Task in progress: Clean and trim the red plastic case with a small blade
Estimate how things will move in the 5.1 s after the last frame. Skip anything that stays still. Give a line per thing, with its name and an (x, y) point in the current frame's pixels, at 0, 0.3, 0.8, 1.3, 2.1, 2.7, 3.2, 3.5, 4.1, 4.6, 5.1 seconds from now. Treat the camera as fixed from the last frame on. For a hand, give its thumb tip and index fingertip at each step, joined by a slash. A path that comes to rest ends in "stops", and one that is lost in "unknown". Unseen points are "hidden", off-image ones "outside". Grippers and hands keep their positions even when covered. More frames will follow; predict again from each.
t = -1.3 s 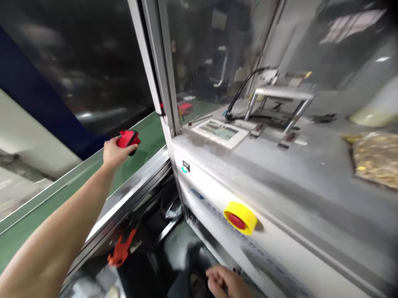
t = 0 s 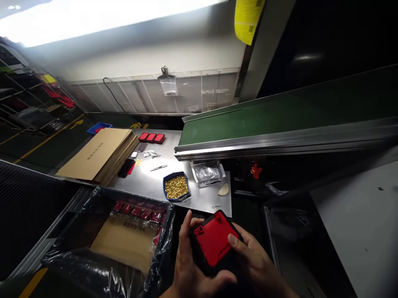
red and black plastic case: (215, 240) (186, 254) (169, 234) (160, 228) (164, 227) (167, 227) (169, 235) (167, 224) (169, 233) (174, 240) (167, 242)
beige half-round sponge pad: (224, 190) (224, 190) (224, 190) (213, 197) (170, 227) (193, 195) (218, 194) stops
left hand: (229, 279)/(185, 215) (168, 222)/(184, 220) (154, 227)/(176, 224) (139, 221)/(160, 209) unknown
right hand: (228, 233)/(215, 224) (196, 246)/(188, 233) (218, 198)/(221, 198) unknown

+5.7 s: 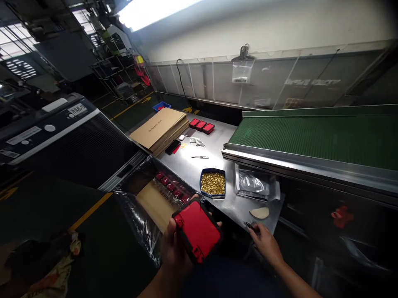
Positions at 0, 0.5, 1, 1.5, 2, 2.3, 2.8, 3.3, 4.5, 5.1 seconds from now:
red and black plastic case: (198, 230) (192, 224) (195, 237) (198, 234) (209, 242) (210, 246) (212, 253) (214, 265) (222, 281) (223, 276)
small metal clippers: (249, 226) (244, 218) (234, 204) (236, 210) (230, 215) (230, 219) (237, 223) (236, 245) (251, 265) (251, 258)
left hand: (171, 219)/(198, 199) (164, 212)/(191, 196) (174, 230)/(203, 204) (203, 280)/(207, 208) (213, 262)/(214, 211) (212, 263)/(216, 214) (217, 279)/(217, 219) (215, 294)/(222, 228) outside/(237, 241) outside/(236, 238)
right hand: (249, 227)/(252, 230) (241, 218)/(246, 217) (241, 207)/(239, 199) (250, 221)/(241, 208) (244, 221)/(240, 209) (244, 225)/(242, 212) (250, 226)/(246, 220) (249, 253)/(247, 234) (258, 278)/(253, 252) (261, 266)/(255, 246)

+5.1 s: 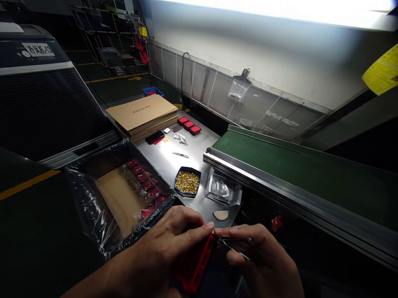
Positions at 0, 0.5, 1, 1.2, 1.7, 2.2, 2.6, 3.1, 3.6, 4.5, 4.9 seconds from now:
red and black plastic case: (195, 262) (197, 261) (198, 260) (200, 263) (200, 269) (206, 275) (192, 265) (181, 247) (174, 236) (171, 239) (175, 244)
small metal clippers: (233, 243) (234, 233) (238, 239) (237, 246) (236, 249) (243, 247) (240, 233) (224, 207) (286, 184) (171, 225) (174, 229)
left hand: (192, 291)/(216, 227) (191, 283)/(216, 225) (197, 285)/(218, 227) (199, 284)/(219, 227) (200, 287)/(222, 232) outside/(225, 239) outside/(210, 246) unknown
right hand: (230, 254)/(231, 235) (236, 238)/(235, 229) (242, 247)/(244, 234) (238, 257)/(242, 237) (233, 262)/(235, 241) (244, 253)/(247, 243) (242, 239)/(239, 226) (227, 209)/(228, 202) (276, 184)/(282, 187) (173, 231)/(172, 231) (180, 234)/(177, 234)

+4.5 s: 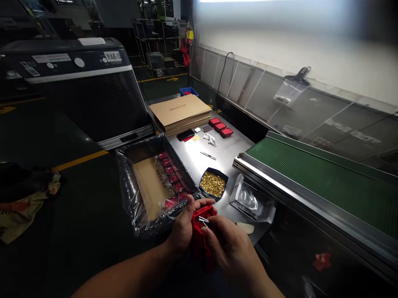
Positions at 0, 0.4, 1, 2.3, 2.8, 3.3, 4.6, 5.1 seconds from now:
red and black plastic case: (203, 234) (208, 241) (213, 253) (241, 256) (235, 240) (234, 246) hidden (228, 231)
small metal clippers: (204, 221) (208, 228) (212, 231) (259, 218) (259, 221) hidden (248, 214) (259, 221)
left hand: (190, 194)/(212, 202) (194, 197)/(217, 207) (200, 196)/(224, 215) (254, 283)/(241, 237) (238, 250)/(226, 219) (236, 257)/(221, 245) unknown
right hand: (206, 228)/(204, 227) (214, 232)/(210, 232) (222, 235)/(213, 222) (260, 211)/(241, 220) (258, 220)/(239, 225) unknown

